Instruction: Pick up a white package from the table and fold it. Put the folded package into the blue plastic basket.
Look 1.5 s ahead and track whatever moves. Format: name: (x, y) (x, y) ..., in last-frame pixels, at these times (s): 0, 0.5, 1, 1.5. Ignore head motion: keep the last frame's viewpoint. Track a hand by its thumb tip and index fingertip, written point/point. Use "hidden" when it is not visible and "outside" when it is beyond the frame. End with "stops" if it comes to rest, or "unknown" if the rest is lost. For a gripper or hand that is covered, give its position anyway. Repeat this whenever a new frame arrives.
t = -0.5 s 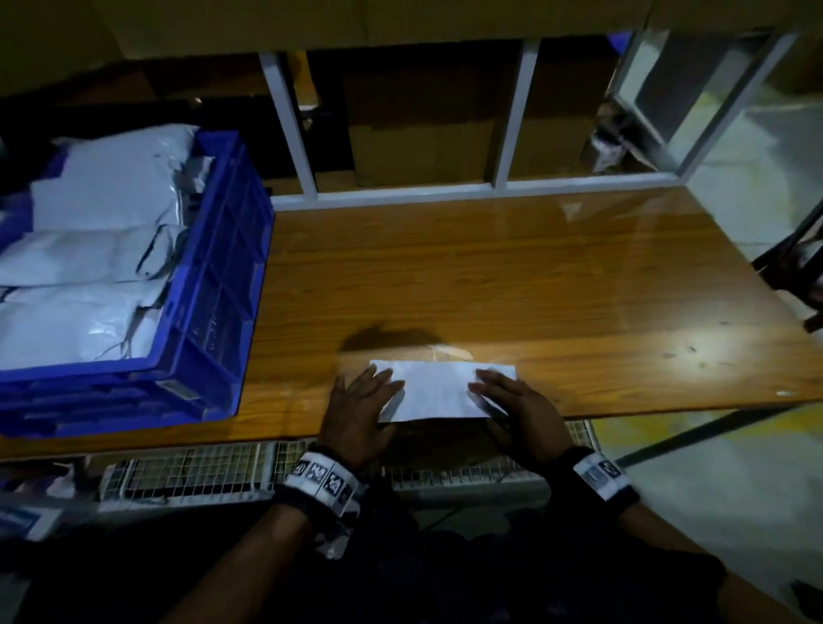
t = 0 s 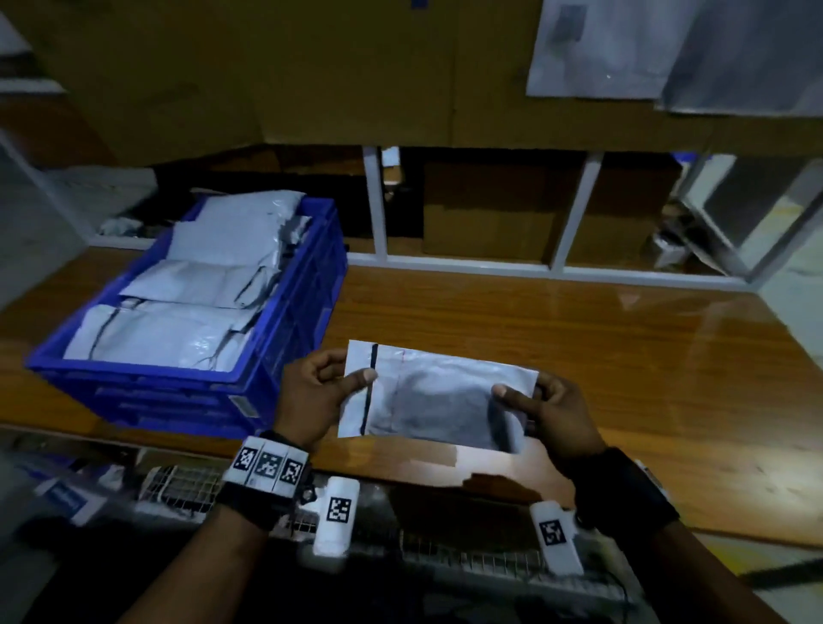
white plastic package: (437, 396) (211, 298) (174, 297) (179, 297)
left hand: (364, 374)/(355, 355) (143, 274)/(130, 256) (123, 293)/(117, 269) (123, 291)/(117, 272)
right hand: (492, 388)/(494, 381) (278, 287)/(286, 277) (231, 289)/(229, 278) (230, 286)/(238, 284)

